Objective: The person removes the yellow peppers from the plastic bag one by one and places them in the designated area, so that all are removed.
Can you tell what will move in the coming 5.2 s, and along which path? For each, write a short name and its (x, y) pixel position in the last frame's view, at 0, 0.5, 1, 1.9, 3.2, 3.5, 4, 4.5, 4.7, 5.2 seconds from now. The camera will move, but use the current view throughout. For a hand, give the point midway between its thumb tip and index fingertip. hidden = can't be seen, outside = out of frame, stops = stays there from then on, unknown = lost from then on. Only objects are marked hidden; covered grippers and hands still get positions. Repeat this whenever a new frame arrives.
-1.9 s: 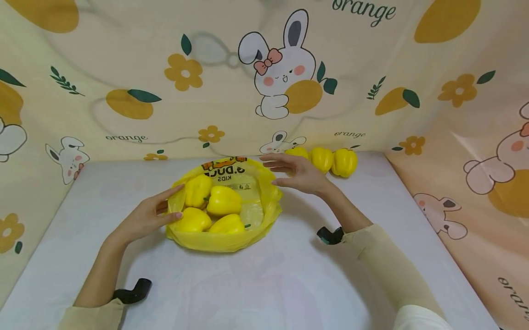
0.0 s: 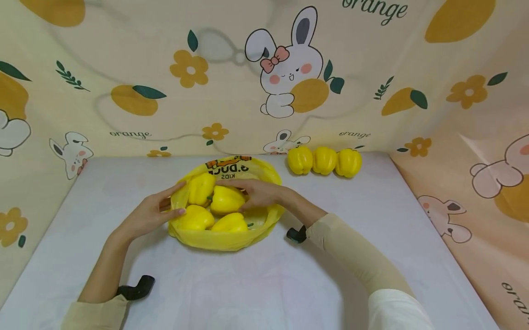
yellow bell pepper: (227, 200) (229, 193) (235, 185) (259, 180) (301, 181) (308, 184) stops
right hand: (232, 196) (235, 189) (241, 182) (264, 177) (307, 177) (313, 180) (316, 182) (318, 179) (318, 179) (322, 175)

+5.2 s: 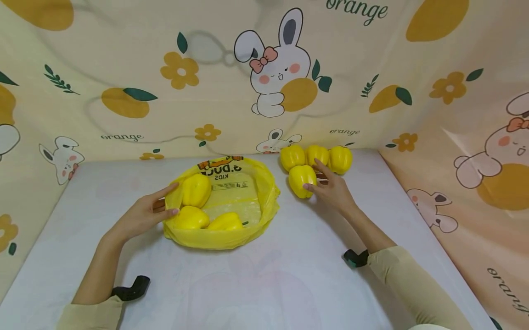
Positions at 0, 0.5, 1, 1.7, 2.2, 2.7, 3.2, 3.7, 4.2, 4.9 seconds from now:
yellow bell pepper: (226, 225) (226, 225) (226, 225) (226, 225) (226, 225) (226, 225) (226, 225) (225, 228) (229, 228) (243, 207)
right hand: (314, 172) (309, 169) (296, 172) (270, 181) (253, 191) (238, 204) (231, 215) (230, 227) (232, 228) (246, 204)

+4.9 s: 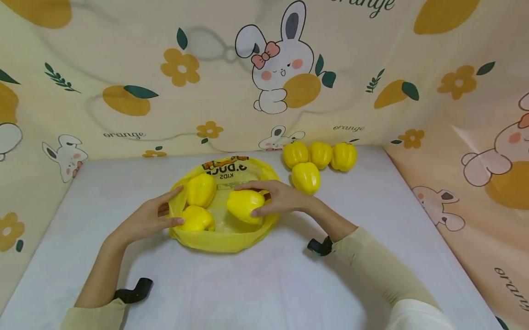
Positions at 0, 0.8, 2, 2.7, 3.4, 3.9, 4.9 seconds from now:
yellow bell pepper: (246, 205) (275, 179) (320, 161) (335, 165) (333, 173) (331, 178) (330, 179)
right hand: (248, 202) (280, 176) (325, 157) (340, 158) (340, 166) (339, 170) (339, 165)

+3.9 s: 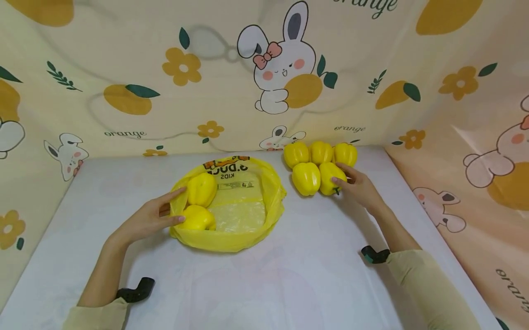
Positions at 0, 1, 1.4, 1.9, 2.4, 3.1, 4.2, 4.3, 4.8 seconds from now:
right hand: (340, 170) (339, 166) (331, 161) (304, 162) (277, 169) (250, 177) (219, 186) (217, 186) (212, 184)

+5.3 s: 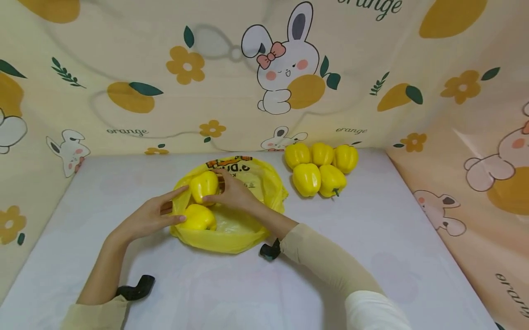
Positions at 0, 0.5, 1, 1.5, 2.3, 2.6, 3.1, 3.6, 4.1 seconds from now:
yellow bell pepper: (204, 187) (215, 185) (222, 180) (235, 175) (265, 170) (278, 167) (296, 162) (316, 162) (338, 161)
right hand: (213, 183) (223, 180) (230, 177) (243, 173) (273, 167) (287, 164) (306, 158) (325, 159) (348, 156)

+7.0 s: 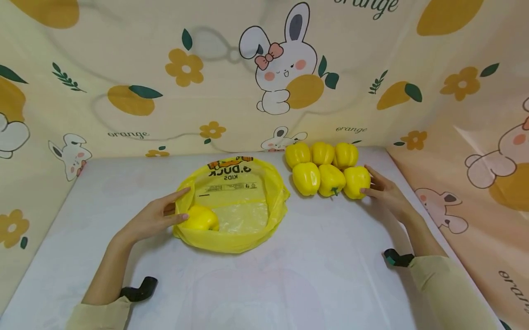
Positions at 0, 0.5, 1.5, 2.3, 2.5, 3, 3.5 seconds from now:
right hand: (368, 175) (370, 173) (348, 167) (302, 173) (290, 174) (264, 183) (242, 194)

